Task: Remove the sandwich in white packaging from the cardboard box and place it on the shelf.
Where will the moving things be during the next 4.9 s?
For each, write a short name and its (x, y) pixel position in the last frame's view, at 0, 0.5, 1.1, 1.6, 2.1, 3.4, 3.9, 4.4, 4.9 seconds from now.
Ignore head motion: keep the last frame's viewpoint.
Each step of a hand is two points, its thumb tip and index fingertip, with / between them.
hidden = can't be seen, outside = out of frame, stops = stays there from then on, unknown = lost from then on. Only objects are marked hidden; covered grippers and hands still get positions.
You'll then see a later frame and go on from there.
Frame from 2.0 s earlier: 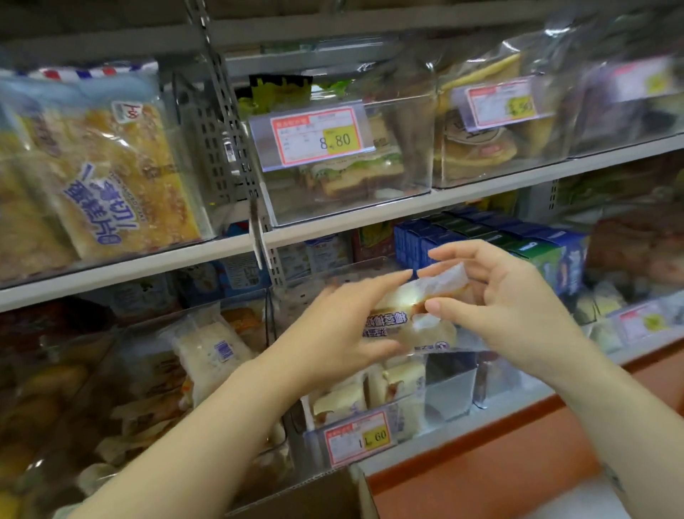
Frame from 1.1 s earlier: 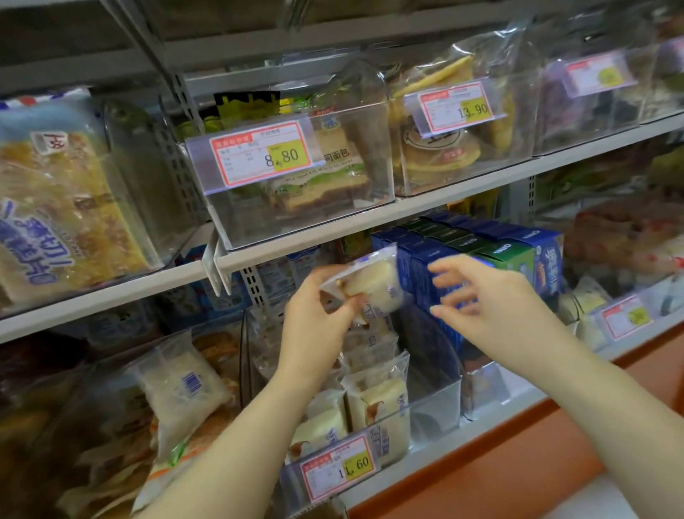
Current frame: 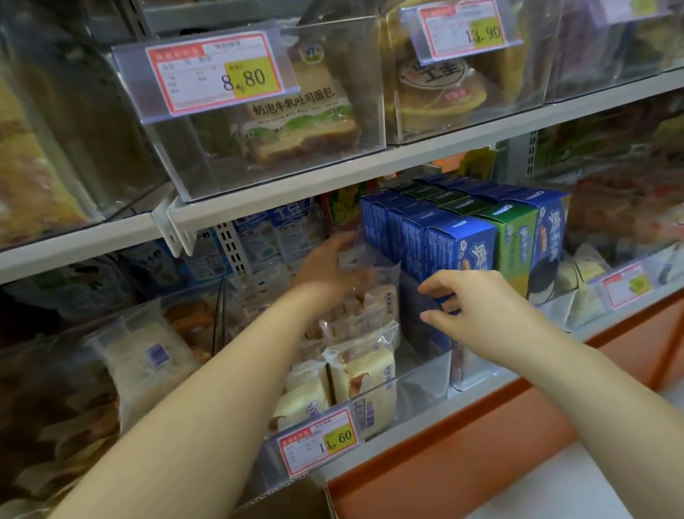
sandwich in white packaging: (144, 358) (144, 358) (117, 352) (147, 366) (328, 337) (368, 284) (398, 318) (404, 319) (398, 319)
left hand: (381, 268)/(362, 230) (414, 331)/(379, 287) (198, 375)/(189, 326) (120, 372)/(137, 330) (311, 346)/(297, 311) (355, 280)/(343, 274) (395, 302)/(384, 266) (388, 317)/(396, 279) (381, 310)/(388, 269)
right hand: (418, 307)/(413, 280) (415, 311)/(411, 284) (322, 385)/(321, 328) (299, 338)/(301, 280) (372, 308)/(368, 289) (439, 323)/(434, 299) (437, 322)/(434, 301) (434, 327)/(431, 305) (432, 330)/(431, 309)

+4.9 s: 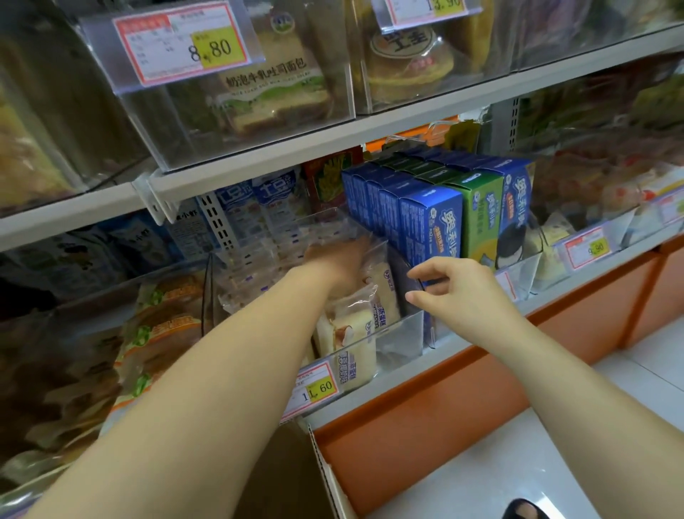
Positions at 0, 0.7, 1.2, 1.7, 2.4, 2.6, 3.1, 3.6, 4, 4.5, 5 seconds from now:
sandwich in white packaging: hidden outside outside outside outside outside (52, 506) (237, 262) (245, 272) stops
sandwich in white packaging: hidden outside outside outside outside outside (257, 455) (377, 252) (360, 235) (365, 280) (384, 319)
left hand: (361, 277)/(368, 239) outside outside outside outside outside (98, 478)/(132, 419) (295, 305)/(281, 266) (341, 302)/(339, 275) (332, 322)/(328, 288) (331, 326)/(327, 279)
right hand: (404, 291)/(405, 273) outside outside outside outside outside (225, 459)/(268, 419) (367, 269)/(384, 235) (359, 251)/(366, 163) (367, 291)/(372, 204) (376, 298)/(352, 268)

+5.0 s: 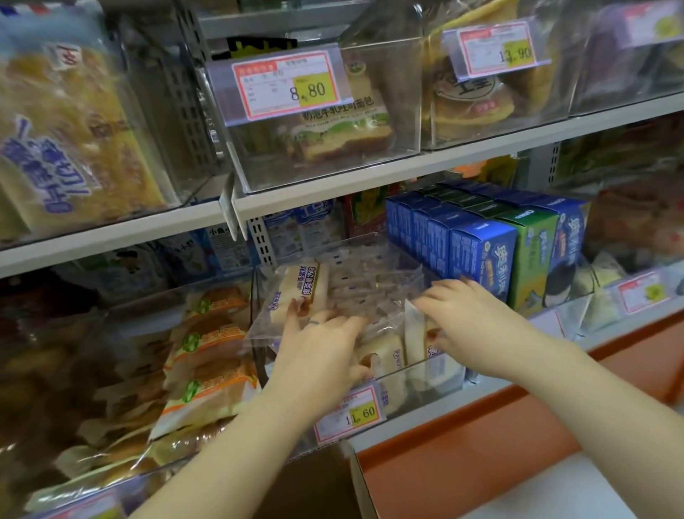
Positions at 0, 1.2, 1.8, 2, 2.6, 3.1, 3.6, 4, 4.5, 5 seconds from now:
sandwich in white packaging: (296, 293) (296, 293) (303, 285) (349, 277) (402, 252) (426, 260) (415, 262) (447, 240) (454, 257) (477, 261)
sandwich in white packaging: (431, 348) (432, 361) stops
left hand: (378, 350)/(374, 302) (393, 338)/(374, 302) (316, 317)/(293, 270) (343, 330)/(325, 260) (399, 273)/(371, 243) (431, 266)/(411, 232) (419, 277)/(401, 218) (398, 360)/(379, 334) (382, 341)/(373, 308) (441, 346)/(411, 318)
right hand: (423, 326)/(398, 294) (416, 329)/(406, 315) (420, 310)/(402, 279) (393, 269)/(395, 242) (432, 260)/(427, 244) (427, 265)/(444, 175) (403, 275)/(412, 242) (443, 223)/(448, 203) (451, 239)/(453, 224) (465, 242)/(469, 228)

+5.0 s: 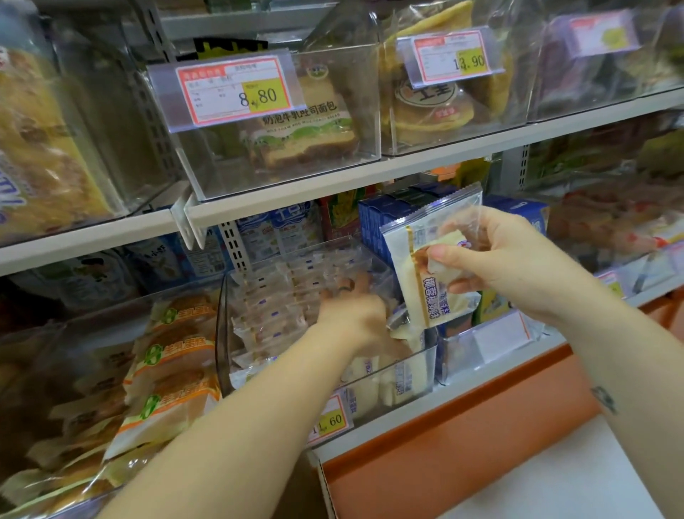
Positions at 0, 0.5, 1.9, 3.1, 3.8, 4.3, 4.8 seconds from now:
sandwich in white packaging: (436, 265) (420, 293) (389, 327) (383, 337) (376, 335) (400, 234) (384, 238)
left hand: (409, 350)/(381, 322) (370, 318)/(370, 295) (387, 311)/(383, 287) (358, 363)/(362, 311) (330, 349)/(332, 305) (368, 309)/(355, 273) (389, 323)/(396, 299)
right hand: (426, 247)/(429, 232) (436, 279)/(428, 266) (388, 320)/(371, 271) (399, 331)/(381, 317) (383, 343)/(379, 329) (411, 224)/(417, 211) (392, 227)/(400, 223)

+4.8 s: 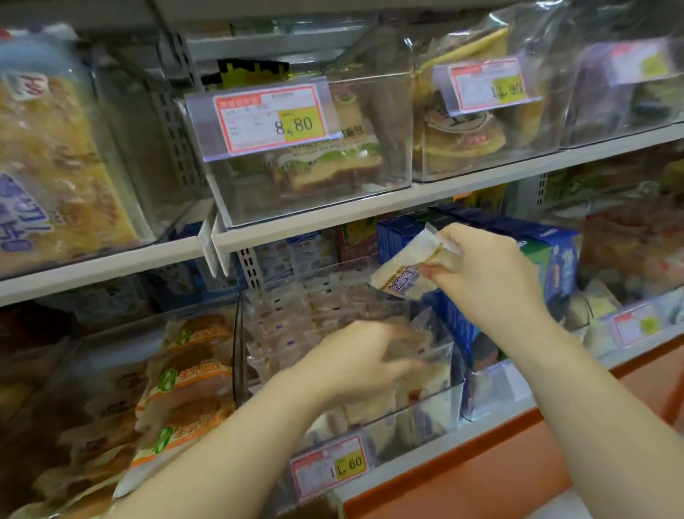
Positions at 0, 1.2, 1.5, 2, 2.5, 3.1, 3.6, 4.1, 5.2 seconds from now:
sandwich in white packaging: (414, 268) (413, 274) (411, 279) (388, 289) (382, 313) (399, 312) hidden hidden hidden
left hand: (415, 356)/(421, 328) (381, 302)/(378, 315) (416, 344)/(413, 323) (408, 352)/(427, 319) (384, 345)/(404, 322) (378, 320)/(374, 280) (383, 322)/(390, 305) (413, 336)/(409, 328) (343, 389)/(338, 375)
right hand: (421, 256)/(430, 251) (423, 272)/(422, 252) (423, 277)/(419, 259) (390, 281)/(384, 258) (390, 314)/(370, 299) (406, 287)/(385, 277) (420, 354)/(404, 316) (427, 346)/(428, 349) (355, 397)/(362, 376)

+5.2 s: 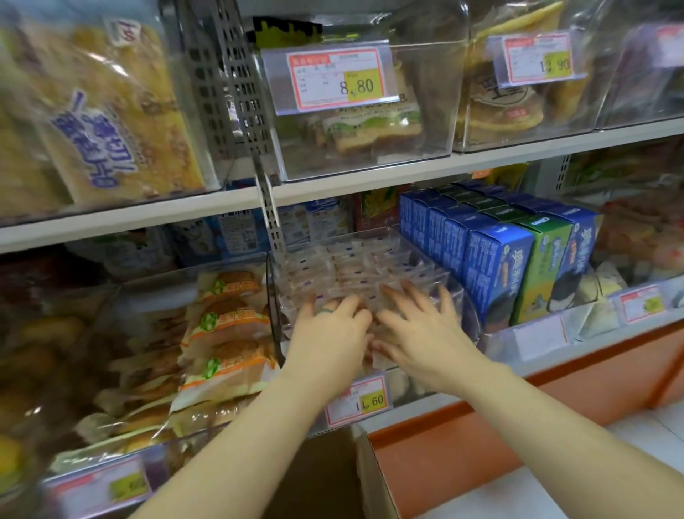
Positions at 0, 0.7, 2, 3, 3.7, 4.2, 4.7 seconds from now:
left hand: (368, 340)/(363, 329) (331, 373)/(317, 332) (350, 325)/(341, 303) (407, 333)/(393, 309) (402, 350)/(384, 339) (380, 303)/(375, 292) (367, 275)/(359, 271)
right hand: (379, 348)/(383, 331) (369, 361)/(375, 334) (422, 271)/(412, 254) (436, 304)/(427, 291) (404, 276)/(394, 264) (392, 264)/(384, 260) (381, 258)/(371, 257)

